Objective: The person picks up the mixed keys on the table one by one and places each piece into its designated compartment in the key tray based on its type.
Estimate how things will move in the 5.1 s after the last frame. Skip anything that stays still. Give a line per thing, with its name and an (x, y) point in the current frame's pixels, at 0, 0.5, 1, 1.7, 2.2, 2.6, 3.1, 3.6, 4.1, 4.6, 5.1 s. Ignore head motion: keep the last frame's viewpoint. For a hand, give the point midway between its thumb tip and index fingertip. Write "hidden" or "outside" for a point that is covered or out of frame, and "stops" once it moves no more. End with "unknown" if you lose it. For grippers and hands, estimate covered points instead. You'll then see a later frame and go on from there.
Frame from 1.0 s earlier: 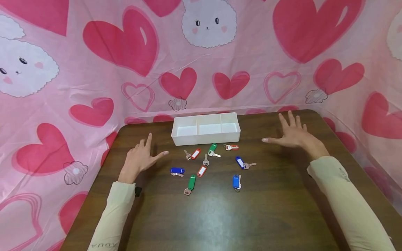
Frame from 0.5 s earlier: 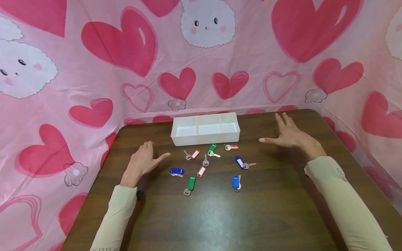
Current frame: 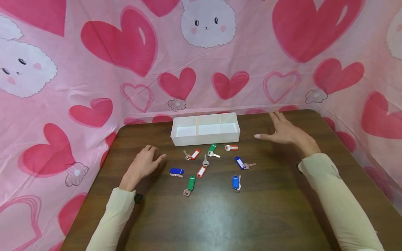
left hand: (159, 155) (160, 156) (163, 158) (164, 162) (166, 166) (166, 169) (167, 172) (169, 173) (170, 173) stops
right hand: (265, 122) (260, 123) (256, 124) (248, 124) unknown

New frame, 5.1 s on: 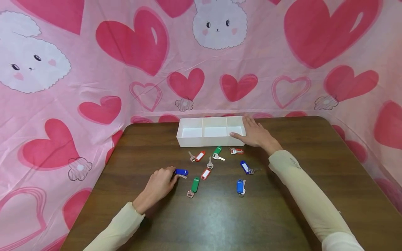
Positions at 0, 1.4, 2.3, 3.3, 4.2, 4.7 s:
key with dark blue tag: (182, 173) (182, 172) (183, 172) (182, 170) (179, 164) (179, 163)
left hand: (176, 176) (174, 176) (174, 174) (175, 169) (175, 161) (175, 159)

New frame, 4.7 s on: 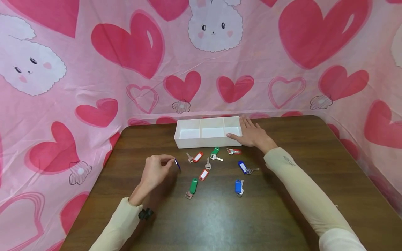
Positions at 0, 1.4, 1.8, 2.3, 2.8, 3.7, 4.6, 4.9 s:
key with dark blue tag: (177, 165) (179, 153) (181, 152) (182, 148) (185, 142) (186, 134) (188, 130) (189, 128)
left hand: (173, 161) (175, 150) (176, 148) (178, 145) (180, 138) (182, 129) (183, 125) (185, 123)

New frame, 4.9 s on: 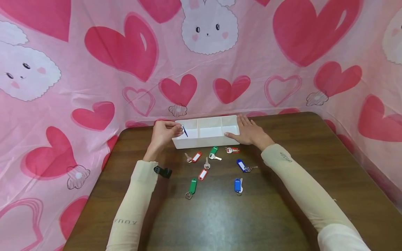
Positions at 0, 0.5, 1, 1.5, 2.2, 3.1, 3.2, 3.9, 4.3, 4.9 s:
left hand: (180, 126) (182, 123) (182, 122) (181, 119) (182, 119) (181, 118) (181, 118) (182, 118) (182, 120) (185, 120)

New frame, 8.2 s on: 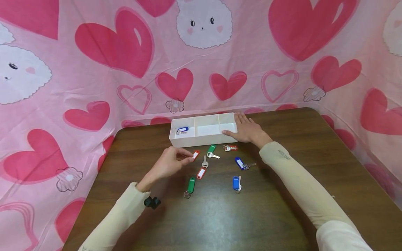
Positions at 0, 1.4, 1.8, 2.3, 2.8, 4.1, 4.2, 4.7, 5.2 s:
left hand: (192, 160) (189, 184) (188, 188) (187, 193) (187, 198) (186, 199) (185, 200) (184, 201) (184, 197)

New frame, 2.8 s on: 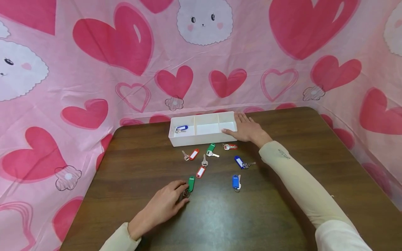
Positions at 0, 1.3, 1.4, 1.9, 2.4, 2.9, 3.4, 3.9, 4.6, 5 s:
key with green tag: (190, 186) (191, 186) (191, 186) (192, 187) (192, 186) (192, 185) (191, 187) (190, 182) (193, 176) (193, 169)
left hand: (189, 196) (187, 196) (187, 197) (186, 199) (186, 194) (187, 192) (186, 186) (187, 179) (190, 172) (191, 165)

